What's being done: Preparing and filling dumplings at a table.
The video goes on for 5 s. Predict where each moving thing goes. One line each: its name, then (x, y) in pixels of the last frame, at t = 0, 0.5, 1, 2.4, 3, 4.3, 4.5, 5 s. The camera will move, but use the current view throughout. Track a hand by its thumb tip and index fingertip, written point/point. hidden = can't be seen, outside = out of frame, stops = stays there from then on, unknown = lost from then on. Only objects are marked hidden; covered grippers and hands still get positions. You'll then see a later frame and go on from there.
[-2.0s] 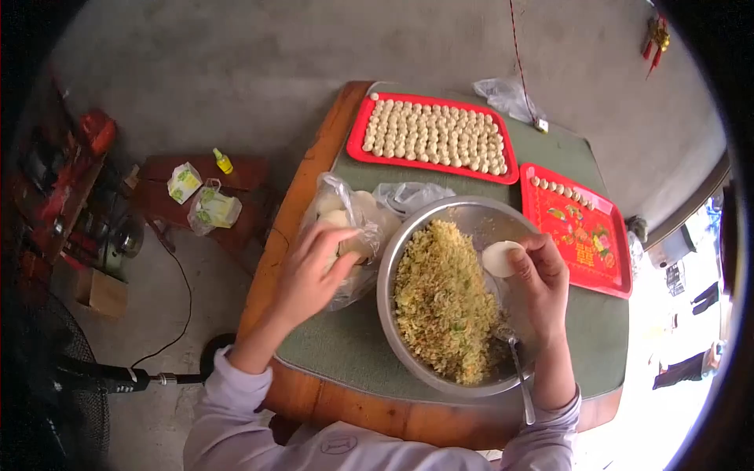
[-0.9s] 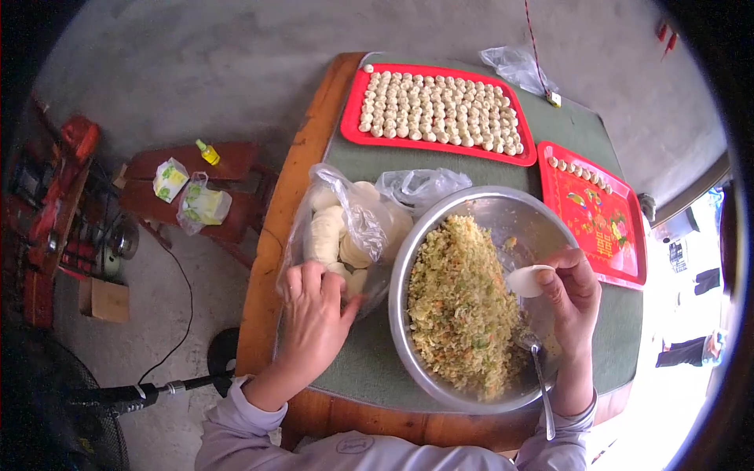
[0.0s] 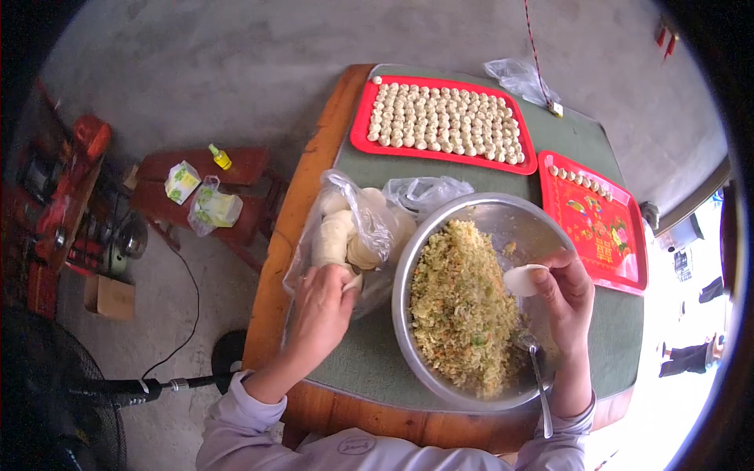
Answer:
round dumpling wrapper: (524, 280) (524, 281) hidden (520, 280) (519, 280) (511, 279) (506, 279) (511, 264)
small stack of dumpling wrappers: (346, 281) (343, 280) (341, 282) (321, 255) (347, 284) (356, 279) stops
left hand: (353, 293)/(343, 281) (337, 285)/(332, 265) (337, 287)/(313, 246) (325, 262)/(322, 245) (338, 303)/(350, 281) (361, 287)/(363, 258) (479, 269)/(481, 243) (510, 249)/(505, 252)

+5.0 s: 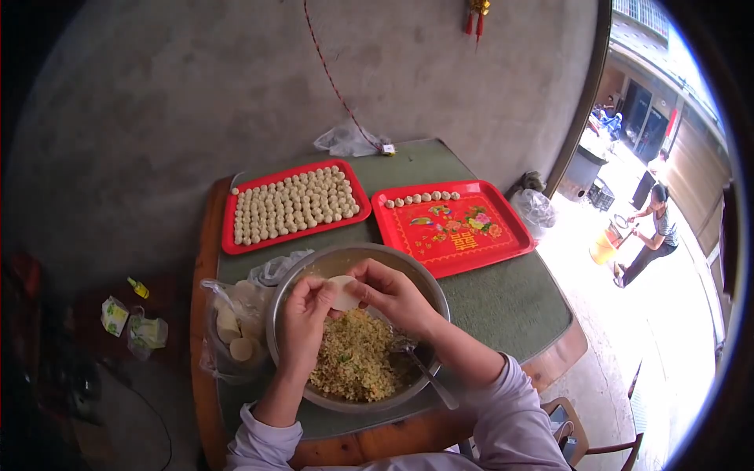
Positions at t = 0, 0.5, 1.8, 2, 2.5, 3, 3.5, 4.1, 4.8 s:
left hand: (330, 283)/(334, 288) (328, 286)/(333, 281) (331, 290)/(325, 273) (334, 291)/(331, 281) (330, 287)/(331, 284) (333, 284)/(334, 283) (335, 290)/(337, 292) (332, 288)/(336, 289) (332, 287)/(333, 286)
right hand: (352, 285)/(348, 282) (349, 292)/(353, 285) (349, 291)/(348, 270) (349, 291)/(350, 274) (349, 292)/(357, 288) (348, 295)/(355, 288) stops

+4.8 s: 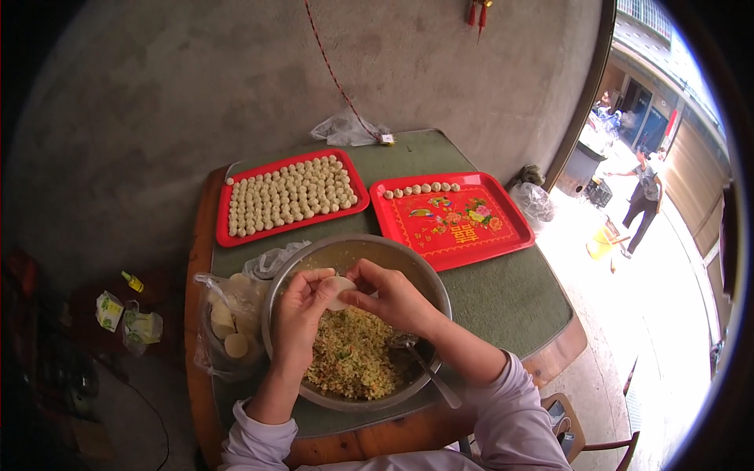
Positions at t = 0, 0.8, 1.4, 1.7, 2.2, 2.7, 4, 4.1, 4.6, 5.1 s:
round dumpling wrapper: (338, 293) (341, 284) (341, 289) (338, 290) (317, 277) (313, 278) (326, 284) (320, 287) (326, 291) (337, 294)
metal spoon: (426, 369) (426, 369) (426, 369) (426, 369) (426, 369) (426, 369) (431, 353) (423, 360) (418, 323) (445, 296)
left hand: (330, 281)/(331, 280) (330, 281)/(331, 280) (330, 282)/(330, 285) (332, 283)/(331, 285) (310, 272)/(314, 271) (302, 270)/(314, 265) (315, 287)/(328, 273) (311, 291)/(323, 274) (321, 300)/(329, 278) (330, 303)/(343, 282)
right hand: (346, 293)/(350, 285) (347, 294)/(354, 282) (346, 291)/(357, 284) (347, 288)/(356, 287) (364, 287)/(367, 279) (443, 383)/(420, 374) (437, 366)/(432, 357) (432, 372)/(429, 364) (423, 310)/(425, 314) (463, 274)/(449, 288)

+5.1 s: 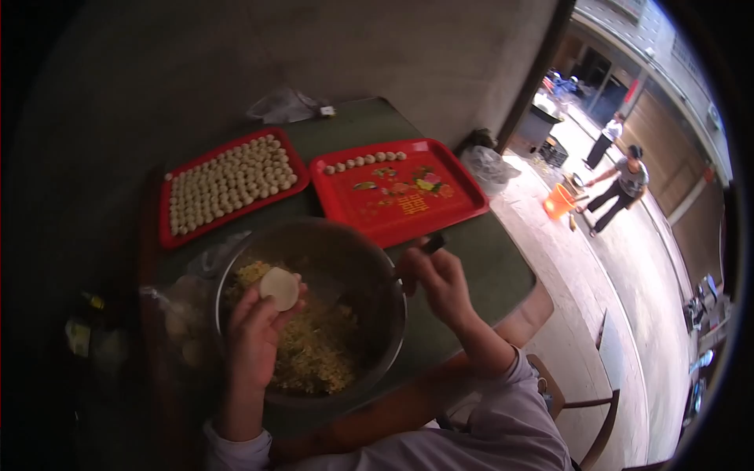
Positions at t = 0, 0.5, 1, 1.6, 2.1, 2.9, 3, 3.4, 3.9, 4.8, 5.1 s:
round dumpling wrapper: (279, 288) (307, 307) (307, 309) (311, 310) (296, 300) (308, 304) (307, 304) (310, 304) (287, 295) (300, 303) (305, 305)
metal spoon: (395, 277) (371, 268) (349, 316) (354, 315) (389, 315) (362, 322) (362, 324) (366, 314) (374, 334) (347, 379) (347, 379)
left hand: (273, 299)/(283, 274) (296, 308)/(313, 292) (287, 299)/(311, 291) (295, 304)/(315, 295) (285, 307)/(299, 284) (297, 308)/(310, 287) (297, 308)/(309, 288) (299, 310)/(314, 289) (269, 294)/(288, 278) (297, 314)/(304, 284) (301, 312)/(309, 285)
right hand: (410, 253)/(398, 268) (400, 249)/(389, 258) (352, 340)/(354, 323) (356, 336)/(361, 318) (397, 336)/(398, 325) (365, 349)/(369, 336) (364, 351)/(369, 337) (367, 340)/(368, 323) (388, 355)/(378, 341) (330, 298)/(328, 290) (326, 305)/(324, 295)

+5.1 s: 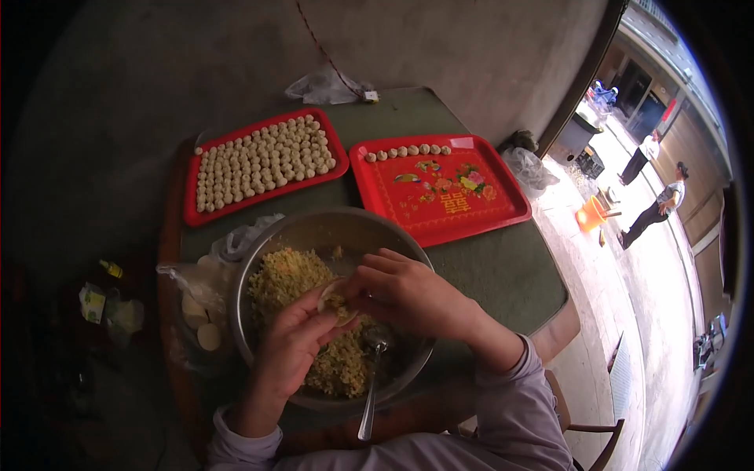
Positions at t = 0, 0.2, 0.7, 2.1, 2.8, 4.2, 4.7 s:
left hand: (333, 310)/(345, 281) (336, 311)/(348, 283) (332, 310)/(346, 285) (314, 294)/(330, 275) (341, 309)/(347, 278) (331, 303)/(346, 281) (333, 302)/(351, 286)
right hand: (361, 304)/(360, 294) (360, 311)/(358, 292) (351, 315)/(345, 296) (356, 298)/(357, 290) (362, 298)/(356, 286) (366, 300)/(363, 288) (366, 307)/(364, 295)

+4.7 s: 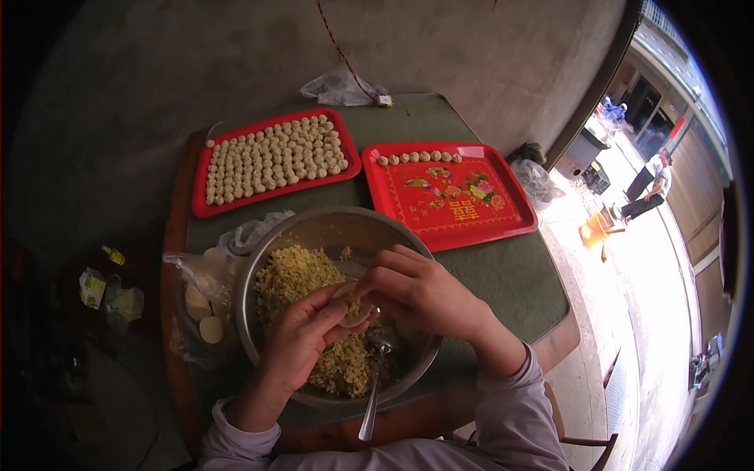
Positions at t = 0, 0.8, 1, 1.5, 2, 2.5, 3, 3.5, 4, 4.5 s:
left hand: (342, 300)/(360, 286) (340, 302)/(355, 286) (339, 301)/(353, 283) (335, 297)/(345, 277) (336, 300)/(349, 293) (343, 312)/(354, 305) (341, 306)/(350, 297) (337, 300)/(350, 292) (337, 307)/(352, 302) (336, 302)/(353, 296)
right hand: (375, 307)/(374, 295) (392, 266)/(384, 259) (378, 256)/(379, 256) (360, 286)/(359, 284) (362, 305)/(358, 296) (361, 309)/(357, 293) (358, 305)/(364, 293) stops

